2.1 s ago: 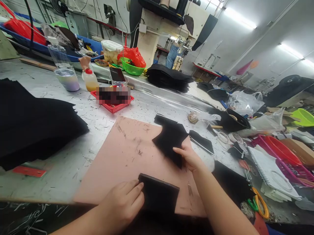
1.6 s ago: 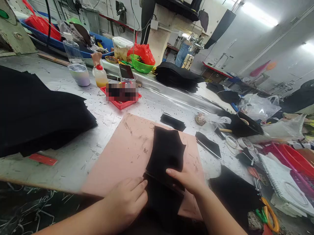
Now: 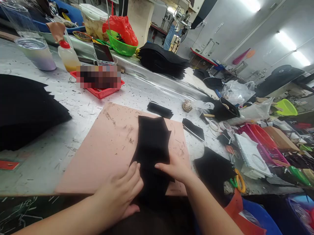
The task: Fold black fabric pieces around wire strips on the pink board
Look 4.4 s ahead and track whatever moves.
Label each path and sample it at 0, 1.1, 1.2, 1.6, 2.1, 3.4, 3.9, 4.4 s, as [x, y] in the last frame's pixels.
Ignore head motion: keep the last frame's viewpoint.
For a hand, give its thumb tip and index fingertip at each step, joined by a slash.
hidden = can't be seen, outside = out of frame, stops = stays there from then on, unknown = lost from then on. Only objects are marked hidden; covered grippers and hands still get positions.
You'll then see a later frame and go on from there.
large curved black fabric panel: [153, 144] [153, 146] [153, 145] [153, 146] [154, 144] outside hidden hidden
rectangular black fabric piece: [152, 184] [133, 175] [132, 174] [134, 176] [149, 186] outside hidden hidden
small notched black fabric piece: hidden hidden hidden hidden hidden hidden [187, 119] [171, 132]
left hand: [140, 207]/[141, 179] [155, 216]/[161, 185] [156, 217]/[162, 186] [165, 219]/[170, 188] [149, 154]/[150, 139] unknown
right hand: [156, 165]/[154, 149] [171, 167]/[172, 159] [171, 166]/[172, 159] [170, 167]/[171, 160] [158, 140]/[159, 142] unknown

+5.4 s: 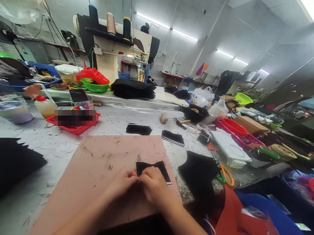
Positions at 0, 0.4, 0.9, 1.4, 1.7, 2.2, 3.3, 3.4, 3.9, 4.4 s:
small notched black fabric piece: [154, 170] [156, 170] [152, 169] [153, 169] [148, 170] [153, 171] [151, 177] stops
large curved black fabric panel: hidden hidden hidden hidden [199, 171] [199, 171] [197, 176] [196, 176] [201, 174] [159, 213]
thin white backing strip: [168, 183] [168, 182] [169, 183] [146, 184] [151, 175] [209, 212] hidden hidden hidden hidden
left hand: [139, 178]/[133, 182] [139, 179]/[135, 182] [142, 179]/[135, 183] [139, 184]/[136, 189] [140, 182]/[137, 187] [135, 184]/[135, 186] [135, 189]/[139, 190] [135, 190]/[140, 191] [135, 197]/[139, 198] [132, 213]/[140, 216]
right hand: [145, 180]/[138, 184] [146, 183]/[143, 185] [145, 181]/[140, 182] [145, 181]/[142, 186] [154, 170]/[154, 173] [204, 190]/[206, 196] [195, 154]/[192, 153] [195, 157]/[190, 153] [218, 163]/[214, 163] [152, 197]/[152, 199]

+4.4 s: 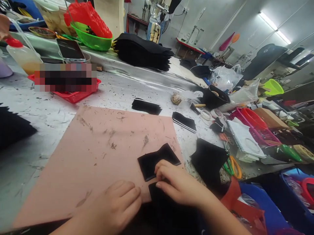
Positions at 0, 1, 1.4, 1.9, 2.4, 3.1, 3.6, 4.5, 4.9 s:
small notched black fabric piece: [157, 160] [157, 160] [157, 160] [156, 159] [157, 157] [157, 157] [156, 156] [157, 151] [180, 131]
large curved black fabric panel: [173, 210] [163, 207] [165, 197] [171, 196] [172, 188] [172, 189] [166, 197] [175, 177] [182, 160]
rectangular black fabric piece: hidden hidden hidden hidden hidden hidden hidden [143, 105] [143, 119]
left hand: [136, 201]/[145, 203] [135, 209]/[147, 195] [143, 202]/[152, 190] [159, 191]/[163, 173] [159, 188]/[163, 173] [159, 188]/[162, 173] [160, 190]/[162, 179] [140, 99]/[137, 96] [144, 111]/[140, 115]
right hand: [159, 183]/[159, 186] [154, 178]/[155, 180] [172, 171]/[173, 173] [169, 168]/[172, 169] [183, 162]/[188, 157] [183, 162]/[185, 159] [172, 178]/[164, 165] [169, 152]/[169, 153] [161, 117]/[156, 110]

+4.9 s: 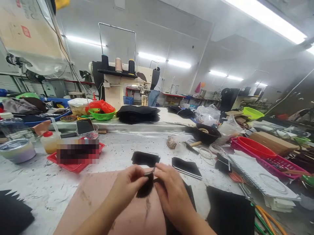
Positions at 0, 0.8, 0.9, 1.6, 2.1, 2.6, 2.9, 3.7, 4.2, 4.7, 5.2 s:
small notched black fabric piece: [186, 191] [186, 191] [186, 191] [174, 186] [169, 189] [154, 192] [155, 192] [155, 189] [155, 187] stops
large curved black fabric panel: [172, 226] [172, 226] [172, 226] outside outside outside outside [155, 233] [154, 234] stops
rectangular black fabric piece: [146, 185] outside outside outside outside outside outside outside outside outside outside
left hand: [145, 175]/[143, 179] outside outside outside outside outside outside outside outside outside outside
right hand: [161, 181]/[155, 175] outside outside outside outside/[184, 234] outside/[159, 214] outside/[161, 213] outside/[161, 220] outside/[170, 224] outside/[173, 225] outside/[172, 227]

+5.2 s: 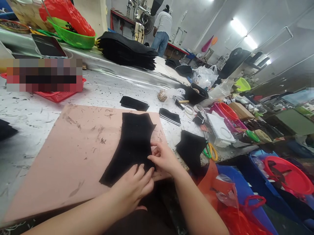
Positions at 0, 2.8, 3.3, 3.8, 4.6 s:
rectangular black fabric piece: hidden [131, 97] [125, 100] [126, 99] [130, 174]
right hand: [149, 157]/[148, 146] [140, 100]/[140, 99] [128, 104]/[130, 102] [130, 105]/[130, 103] [130, 160]/[125, 161]

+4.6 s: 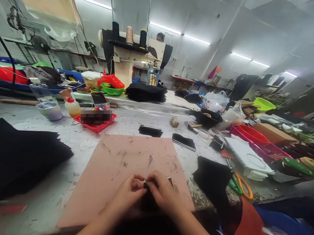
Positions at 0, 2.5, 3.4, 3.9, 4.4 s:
rectangular black fabric piece: [150, 196] hidden [159, 189] hidden hidden
large curved black fabric panel: [213, 180] [213, 180] [213, 180] [207, 165] [155, 157]
right hand: [150, 181]/[146, 182] [209, 203]/[203, 203] [209, 185]/[211, 187] [191, 150]/[194, 158] [153, 168]/[156, 182]

